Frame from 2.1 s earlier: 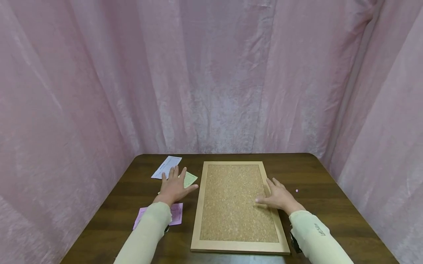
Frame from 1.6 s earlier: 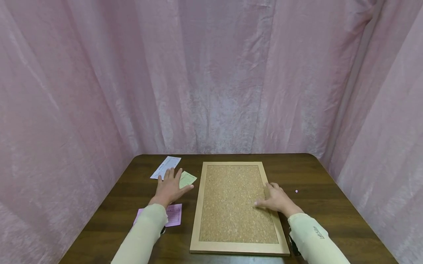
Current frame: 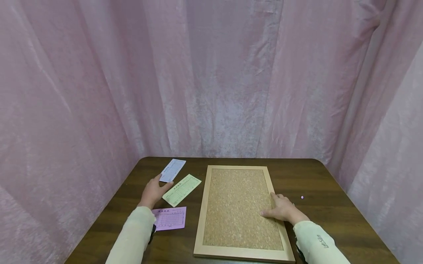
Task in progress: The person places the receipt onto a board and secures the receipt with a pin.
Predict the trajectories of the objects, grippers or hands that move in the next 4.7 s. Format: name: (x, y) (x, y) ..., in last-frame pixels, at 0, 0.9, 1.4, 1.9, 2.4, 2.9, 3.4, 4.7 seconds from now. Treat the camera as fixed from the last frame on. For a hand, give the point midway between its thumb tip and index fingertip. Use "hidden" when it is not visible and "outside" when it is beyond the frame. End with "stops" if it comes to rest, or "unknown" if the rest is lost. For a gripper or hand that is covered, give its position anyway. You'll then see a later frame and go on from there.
left hand: (165, 178) (161, 186) (161, 189) (160, 192) (160, 194) (161, 196) (162, 197) (160, 190)

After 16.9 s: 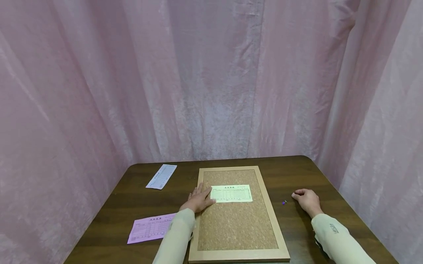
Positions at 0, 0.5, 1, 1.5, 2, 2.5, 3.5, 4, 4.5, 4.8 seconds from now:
pale pink push pin: (293, 194) (293, 194) (293, 194) (293, 194) (293, 193) (293, 190) (273, 181) (264, 180) (256, 180) (251, 179)
right hand: (291, 193) (291, 194) (291, 193) (291, 194) (291, 194) (291, 191) (270, 181) (262, 179) (254, 178) (249, 179)

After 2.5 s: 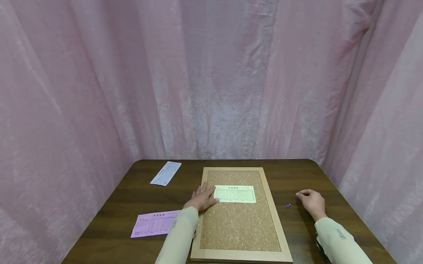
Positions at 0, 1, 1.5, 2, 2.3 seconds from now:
pale pink push pin: (297, 194) (277, 183) (268, 182) (260, 181) (255, 181)
right hand: (296, 194) (275, 183) (266, 181) (258, 180) (253, 180)

